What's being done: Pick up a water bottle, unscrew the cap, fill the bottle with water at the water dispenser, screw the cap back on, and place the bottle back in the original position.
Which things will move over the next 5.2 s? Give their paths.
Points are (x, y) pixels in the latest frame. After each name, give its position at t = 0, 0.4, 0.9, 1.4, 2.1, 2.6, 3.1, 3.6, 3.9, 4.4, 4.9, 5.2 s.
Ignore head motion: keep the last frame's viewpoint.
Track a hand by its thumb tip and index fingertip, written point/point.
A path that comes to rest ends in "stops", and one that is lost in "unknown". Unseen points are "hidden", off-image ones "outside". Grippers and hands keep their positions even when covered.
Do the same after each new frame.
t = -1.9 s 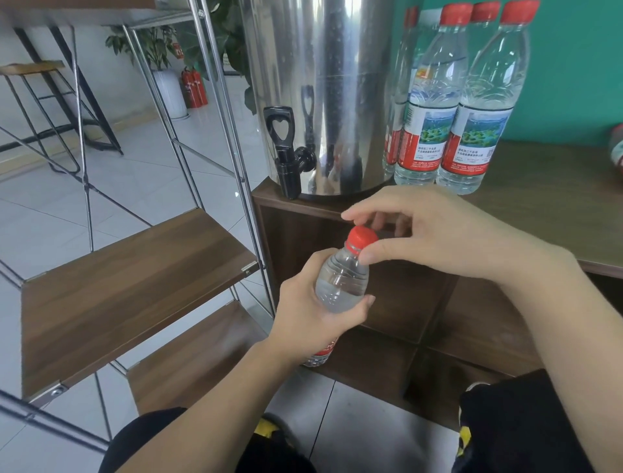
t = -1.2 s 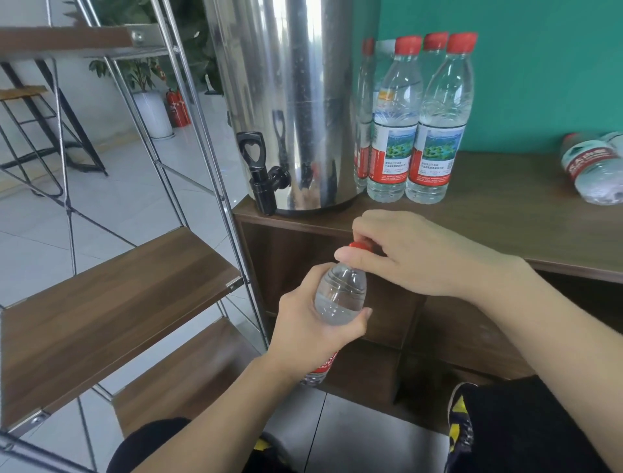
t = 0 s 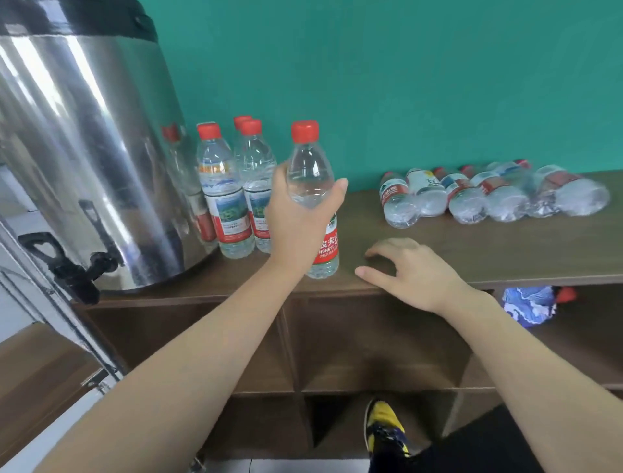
clear water bottle with red and white label: (313, 203) (321, 197) (318, 188) (295, 174) stops
clear water bottle with red and white label: (396, 200) (396, 200) (396, 200) (396, 200) (396, 200) (383, 200) (328, 236) (315, 230) (295, 248) (182, 332) (144, 361) (124, 398)
red bottle cap: (305, 132) (316, 126) (314, 122) (290, 116) (281, 117) stops
red bottle cap: (388, 177) (388, 177) (388, 177) (388, 177) (388, 177) (362, 188) (327, 203) (319, 209) (320, 211) (223, 259) (178, 319) (172, 322)
left hand: (343, 180)/(310, 166) (345, 205)/(314, 178) (277, 263)/(268, 266) (277, 265)/(267, 267) (276, 266)/(269, 268) (277, 265)/(269, 266) (269, 259)/(262, 252) (331, 240)/(318, 234) (301, 282)/(278, 245) (190, 345)/(171, 296) (165, 358)/(148, 324) (154, 374)/(150, 340)
right hand: (360, 268)/(367, 256) (358, 264)/(362, 248) (310, 245)/(328, 216) (296, 221)/(302, 208) (328, 216)/(337, 206) (358, 226)/(367, 206) (316, 267)/(318, 241) (372, 258)/(383, 261) (338, 255)/(348, 254) (190, 265)/(202, 266) (144, 309)/(166, 316) (154, 331)/(146, 323)

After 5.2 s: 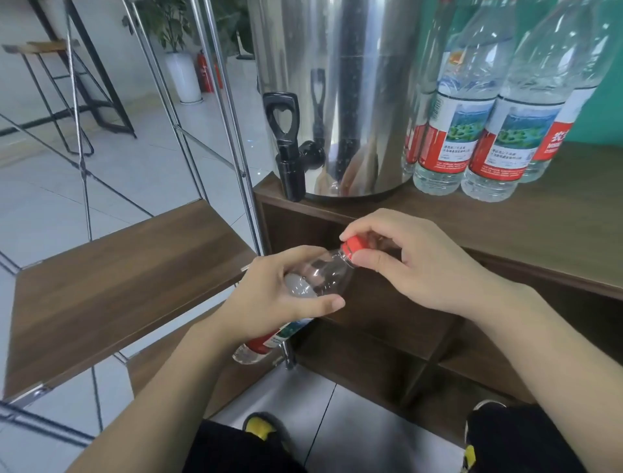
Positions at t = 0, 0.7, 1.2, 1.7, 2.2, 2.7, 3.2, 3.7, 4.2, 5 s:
clear water bottle with red and white label: (292, 305) (309, 315) (319, 296) (297, 280) (297, 269) (295, 266) (300, 266) stops
red bottle cap: (354, 248) (377, 255) (399, 214) stops
black dispenser tap lever: (282, 117) (282, 117) (282, 117) (282, 117) (280, 113) (281, 138) (270, 163) stops
left hand: (340, 300)/(332, 259) (355, 308)/(348, 266) (359, 284)/(328, 250) (330, 252)/(291, 232) (329, 240)/(295, 218) stops
right hand: (352, 253)/(342, 241) (381, 266)/(363, 245) (389, 228)/(405, 205) (378, 216)/(392, 184) (272, 100)/(273, 94) (271, 136)/(271, 126) (355, 192)/(354, 172) (382, 217)/(394, 198) (381, 214)/(395, 209) (382, 214)/(395, 209)

